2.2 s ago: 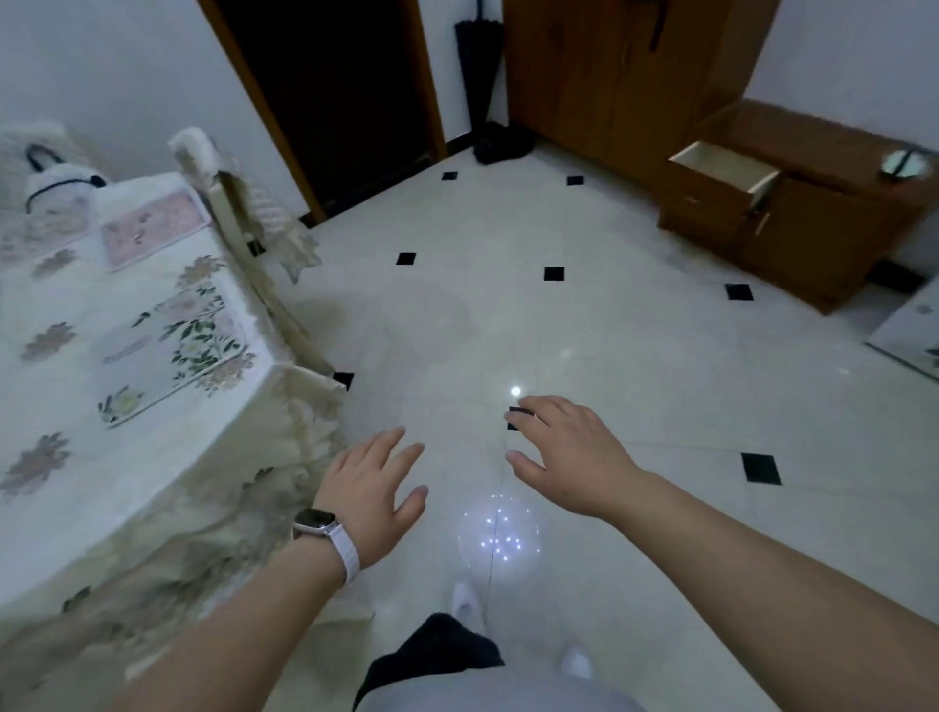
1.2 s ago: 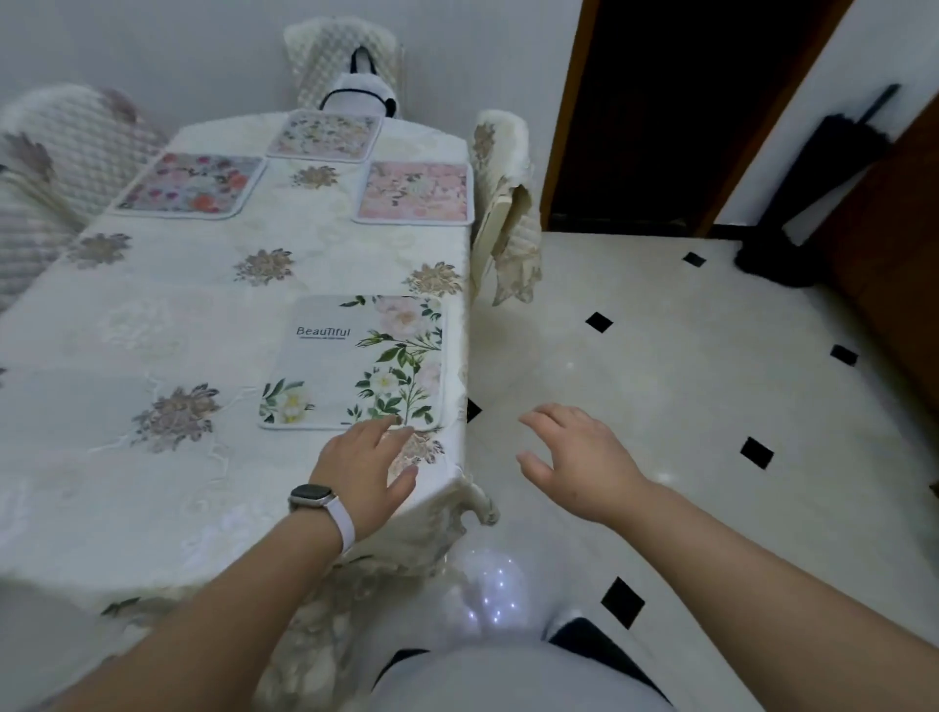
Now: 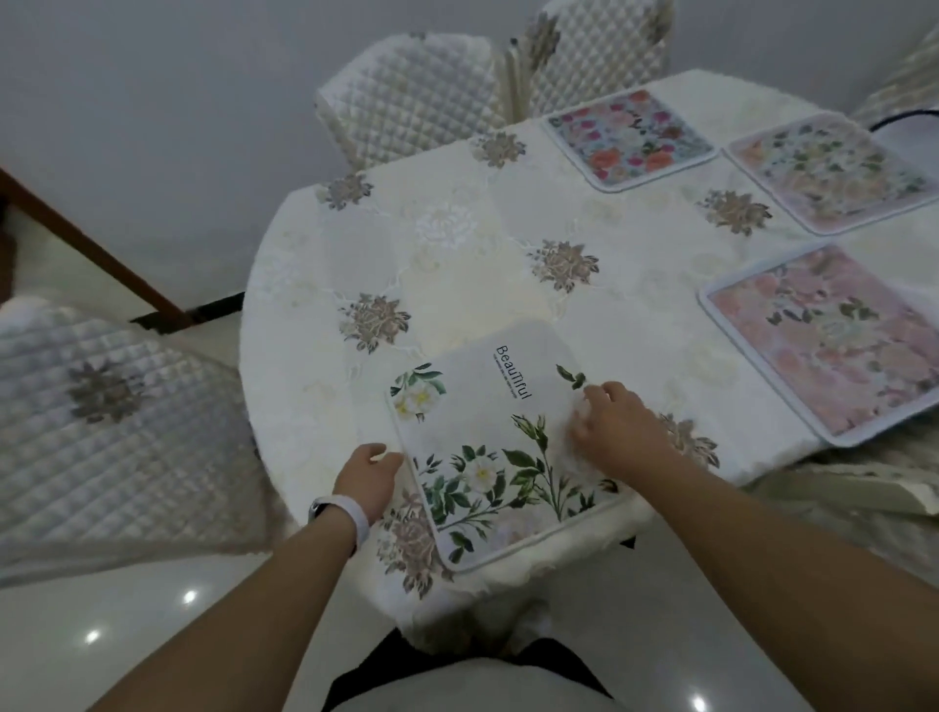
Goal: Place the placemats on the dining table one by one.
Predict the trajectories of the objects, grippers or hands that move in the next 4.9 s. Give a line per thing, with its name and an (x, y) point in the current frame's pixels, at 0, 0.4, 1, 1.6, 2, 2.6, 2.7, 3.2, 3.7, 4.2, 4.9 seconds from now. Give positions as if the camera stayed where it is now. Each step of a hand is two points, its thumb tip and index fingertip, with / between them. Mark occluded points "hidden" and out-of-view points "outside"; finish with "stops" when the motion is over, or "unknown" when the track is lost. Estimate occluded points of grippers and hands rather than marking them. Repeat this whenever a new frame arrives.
white floral placemat with 'Beautiful' text: (502, 440) (502, 438) (488, 446) (398, 395) (378, 346) stops
left hand: (399, 452)/(386, 449) (412, 456)/(409, 458) (404, 452)/(404, 445) (312, 408)/(316, 401) (293, 360)/(300, 358) (341, 347)/(331, 334) (354, 325)/(346, 310) (363, 297)/(347, 275) (319, 334)/(286, 318) (366, 351)/(353, 326) (378, 394)/(366, 369)
right hand: (578, 417)/(589, 393) (556, 403)/(577, 386) (565, 411)/(571, 413) (474, 360)/(470, 356) (449, 311)/(443, 308) (419, 306)/(417, 286) (392, 307)/(388, 287) (374, 289)/(372, 267) (432, 295)/(444, 272) (381, 347)/(380, 321) (386, 386)/(388, 360)

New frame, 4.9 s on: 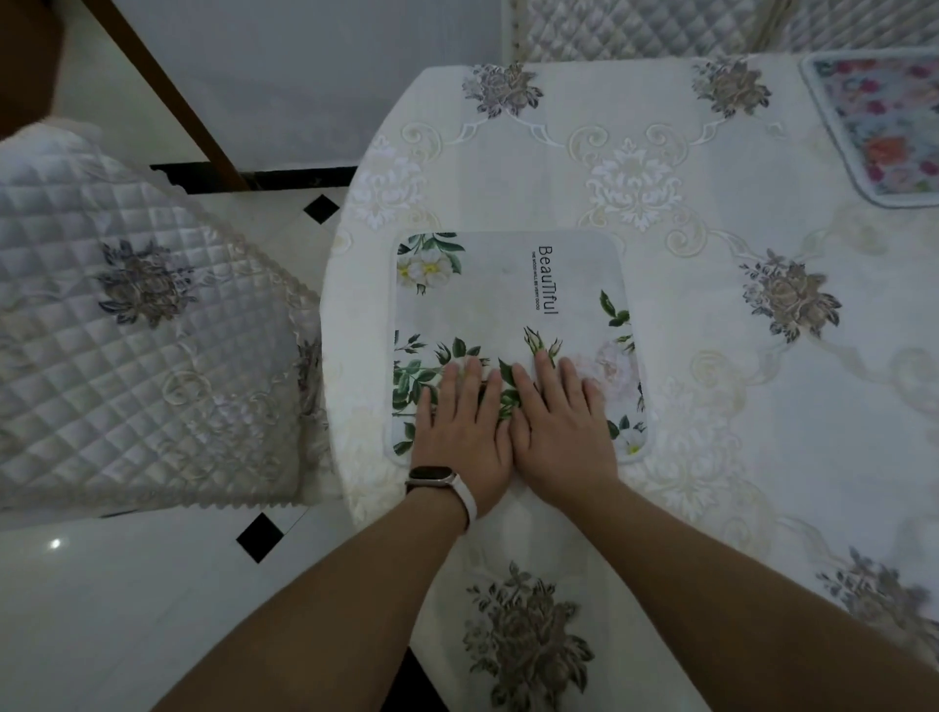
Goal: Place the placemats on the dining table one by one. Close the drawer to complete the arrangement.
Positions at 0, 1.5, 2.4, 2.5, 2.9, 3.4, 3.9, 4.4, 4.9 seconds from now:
left hand: (505, 415)/(492, 369) (435, 509)/(432, 453) outside outside outside outside unknown
right hand: (517, 408)/(521, 364) (602, 489)/(618, 437) outside outside outside unknown

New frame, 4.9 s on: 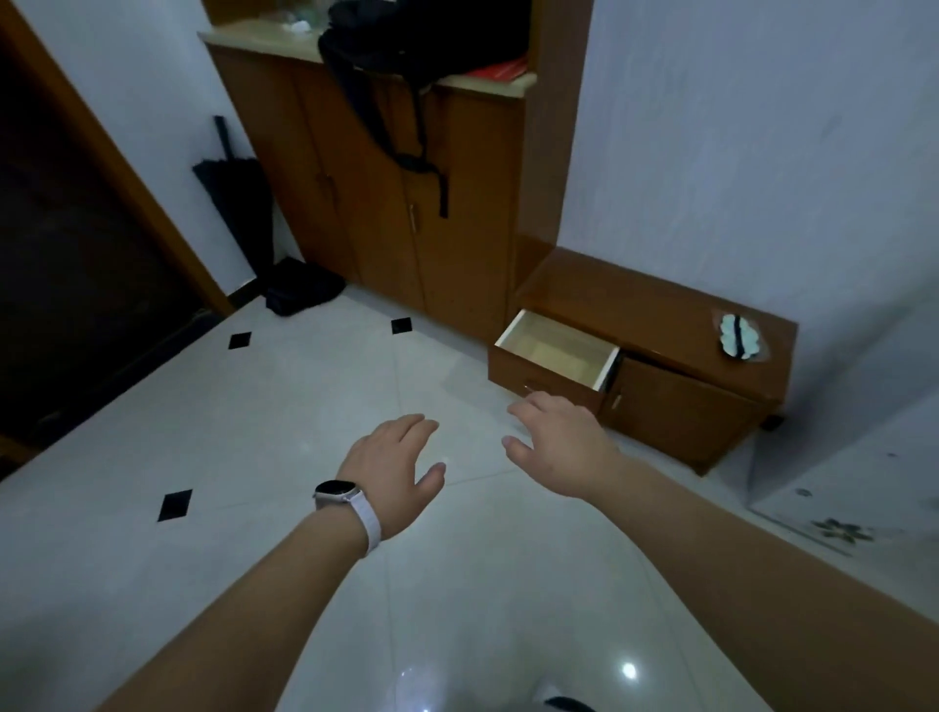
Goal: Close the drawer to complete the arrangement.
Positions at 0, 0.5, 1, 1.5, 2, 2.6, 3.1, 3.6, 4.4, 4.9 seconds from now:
wooden drawer with metal handle: (552, 361) (552, 361) (552, 361) (552, 361) (552, 361) (553, 361) (557, 352) (560, 352) (563, 344) (566, 339)
left hand: (442, 459)/(433, 418) (506, 391)/(499, 352) (484, 313)/(489, 296) (509, 300)/(513, 284) (549, 330)/(554, 314) (569, 326)/(573, 303) stops
right hand: (504, 433)/(508, 404) (582, 389)/(584, 370) (552, 330)/(562, 322) (553, 327)/(562, 324) (569, 370)/(577, 370) (557, 377)/(572, 371) (565, 359)/(582, 345) (569, 356)/(588, 338) (573, 343)/(595, 322) (580, 334)/(599, 318)

